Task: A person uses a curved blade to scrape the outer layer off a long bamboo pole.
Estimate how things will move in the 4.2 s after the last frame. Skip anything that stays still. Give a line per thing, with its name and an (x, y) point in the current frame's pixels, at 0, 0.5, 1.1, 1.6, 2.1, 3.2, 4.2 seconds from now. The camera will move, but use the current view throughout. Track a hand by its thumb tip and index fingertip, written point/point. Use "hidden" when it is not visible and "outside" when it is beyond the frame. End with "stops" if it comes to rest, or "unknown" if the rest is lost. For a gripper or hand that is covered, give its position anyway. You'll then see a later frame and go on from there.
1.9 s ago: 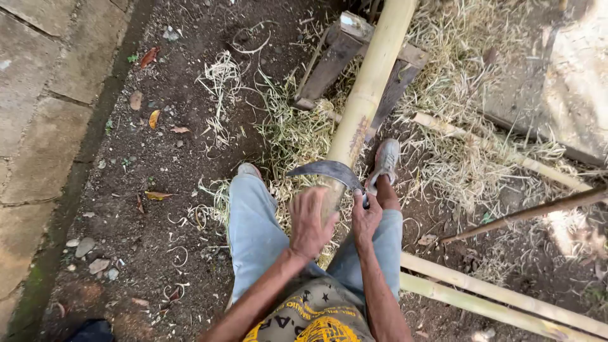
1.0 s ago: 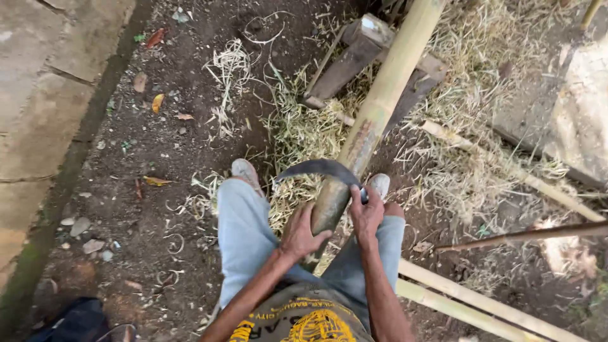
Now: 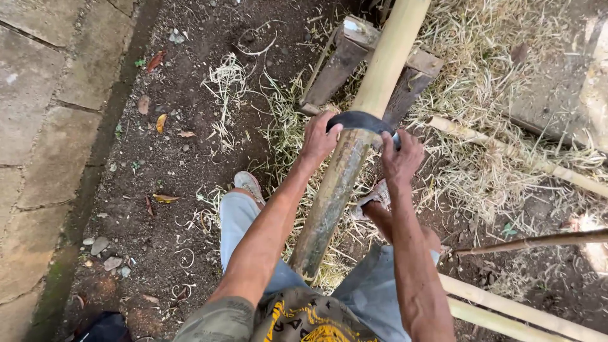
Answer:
curved sickle blade: (362, 120) (340, 184) (353, 155) (348, 164) (360, 138) (336, 181) (350, 151)
left hand: (339, 127)/(337, 127) (316, 194)/(310, 191) (330, 157)/(328, 160) (327, 167)/(321, 169) (336, 138)/(335, 139) (315, 183)/(313, 187) (331, 152)/(326, 153)
right hand: (385, 134)/(395, 140) (361, 197)/(371, 194) (375, 168)/(382, 169) (370, 177)/(376, 177) (378, 152)/(381, 155) (360, 195)/(362, 193) (368, 165)/(367, 165)

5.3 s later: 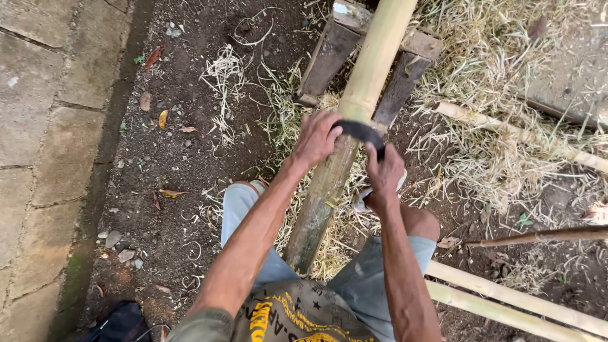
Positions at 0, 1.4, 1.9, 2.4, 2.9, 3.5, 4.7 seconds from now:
curved sickle blade: (361, 131) (352, 184) (361, 155) (367, 117) (359, 160) (362, 144) (374, 125)
long thick bamboo pole: (348, 141) (348, 141) (348, 141) (348, 141) (348, 141) (348, 141) (368, 104)
left hand: (339, 129)/(343, 123) (333, 184)/(332, 181) (343, 155)/(341, 157) (347, 117)/(343, 118) (333, 163)/(335, 160) (329, 155)/(330, 135) (348, 233)/(324, 209)
right hand: (371, 144)/(379, 158) (355, 193)/(367, 200) (366, 165)/(385, 174) (376, 130)/(393, 140) (368, 169)/(384, 171) (371, 150)/(388, 156) (388, 135)/(401, 139)

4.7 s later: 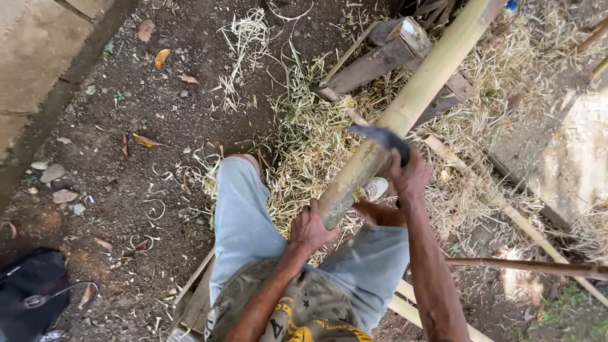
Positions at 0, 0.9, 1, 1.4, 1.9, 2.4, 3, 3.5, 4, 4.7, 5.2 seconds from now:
curved sickle blade: (384, 137) (374, 155) (398, 132) (362, 171) (375, 160) (391, 138) (392, 139) (391, 147) (382, 161) (372, 162) (387, 146)
long thick bamboo pole: (400, 116) (407, 121) (412, 120) (407, 121) (406, 123) (416, 118) (415, 122) (404, 149) (412, 136) (416, 119) (418, 115)
left hand: (335, 230)/(314, 203) (337, 229)/(314, 204) (339, 231)/(314, 204) (338, 230)/(315, 207) (340, 231)/(316, 206) (342, 234)/(317, 209) (336, 238)/(314, 210) (341, 255)/(342, 228) (346, 245)/(342, 221) (341, 248)/(327, 220) (344, 239)/(321, 216)
right hand: (396, 149)/(403, 156) (383, 166)/(390, 175) (407, 145)/(412, 156) (369, 181)/(379, 188) (383, 170)/(389, 179) (396, 153)/(398, 165) (400, 158)/(401, 170) (397, 164)/(404, 179) (387, 176)/(391, 186) (378, 177)/(382, 182) (394, 160)/(404, 168)

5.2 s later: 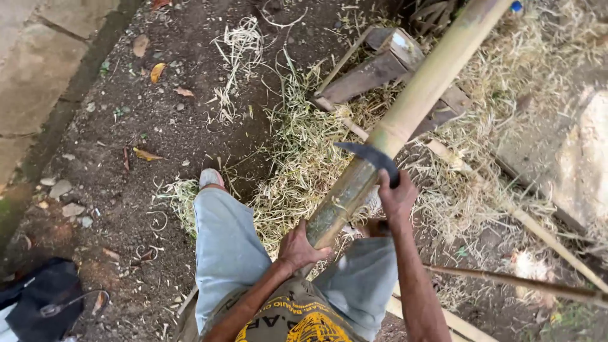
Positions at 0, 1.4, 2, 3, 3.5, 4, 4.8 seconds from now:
curved sickle blade: (374, 157) (369, 146) (372, 146) (376, 128) (334, 181) (372, 129) (336, 176)
long thick bamboo pole: (391, 135) (362, 145) stops
left hand: (329, 252)/(308, 227) (344, 146)/(348, 132) (350, 142)/(352, 138) (351, 126)/(350, 129) (308, 178)/(309, 179) (346, 128)/(341, 131) (314, 174)/(309, 178)
right hand: (381, 171)/(391, 179) (373, 155)/(390, 166) (373, 155)/(389, 161) (392, 143)/(402, 158) (345, 200)/(357, 201) (390, 148)/(401, 156) (351, 198)/(360, 201)

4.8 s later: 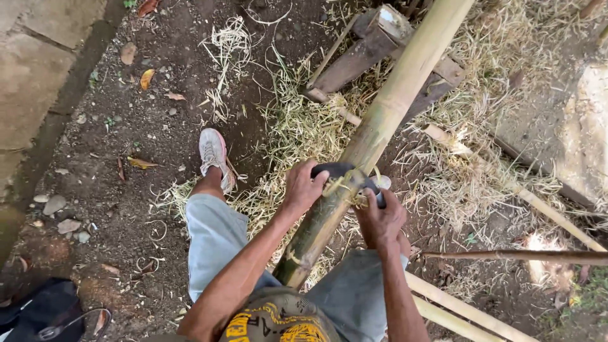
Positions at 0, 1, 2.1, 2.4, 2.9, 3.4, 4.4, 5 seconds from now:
curved sickle blade: (348, 172) (338, 178) (342, 176) (340, 175) (375, 112) (341, 174) (353, 154) (350, 156)
left hand: (326, 172)/(321, 176) (318, 178)/(308, 182) (322, 171)/(321, 174) (316, 176)/(309, 176) (351, 110)/(344, 108) (319, 174)/(309, 165) (335, 152)/(327, 148) (330, 154)/(320, 153)
right hand: (366, 193)/(375, 196) (359, 195)/(370, 194) (367, 185)/(369, 196) (358, 198)/(364, 194) (391, 131)/(397, 136) (358, 190)/(364, 187) (367, 173)/(367, 174) (364, 174)/(369, 175)

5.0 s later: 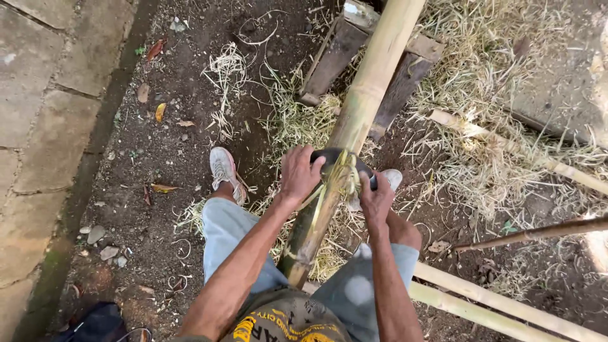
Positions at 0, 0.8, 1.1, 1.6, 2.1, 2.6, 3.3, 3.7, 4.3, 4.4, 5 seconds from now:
curved sickle blade: (345, 158) (340, 165) (344, 164) (363, 114) (338, 177) (363, 105) (365, 102) (351, 145) (345, 143) (341, 157) (333, 154)
left hand: (323, 158)/(314, 159) (315, 167)/(307, 168) (321, 164)/(314, 161) (345, 114)/(337, 110) (315, 177)/(308, 175) (339, 110)/(334, 109) (344, 105)/(335, 104) (327, 147)/(318, 147) (323, 143)/(316, 146) (318, 159)/(310, 161) (328, 244)/(304, 216)
right hand: (362, 174)/(370, 173) (360, 179)/(368, 177) (361, 184)/(365, 184) (378, 133)/(377, 137) (358, 191)/(364, 187) (380, 121)/(387, 126) (382, 119)/(383, 122) (372, 159)/(375, 165) (367, 156)/(374, 158) (364, 170)/(372, 168) (360, 169)/(366, 159)

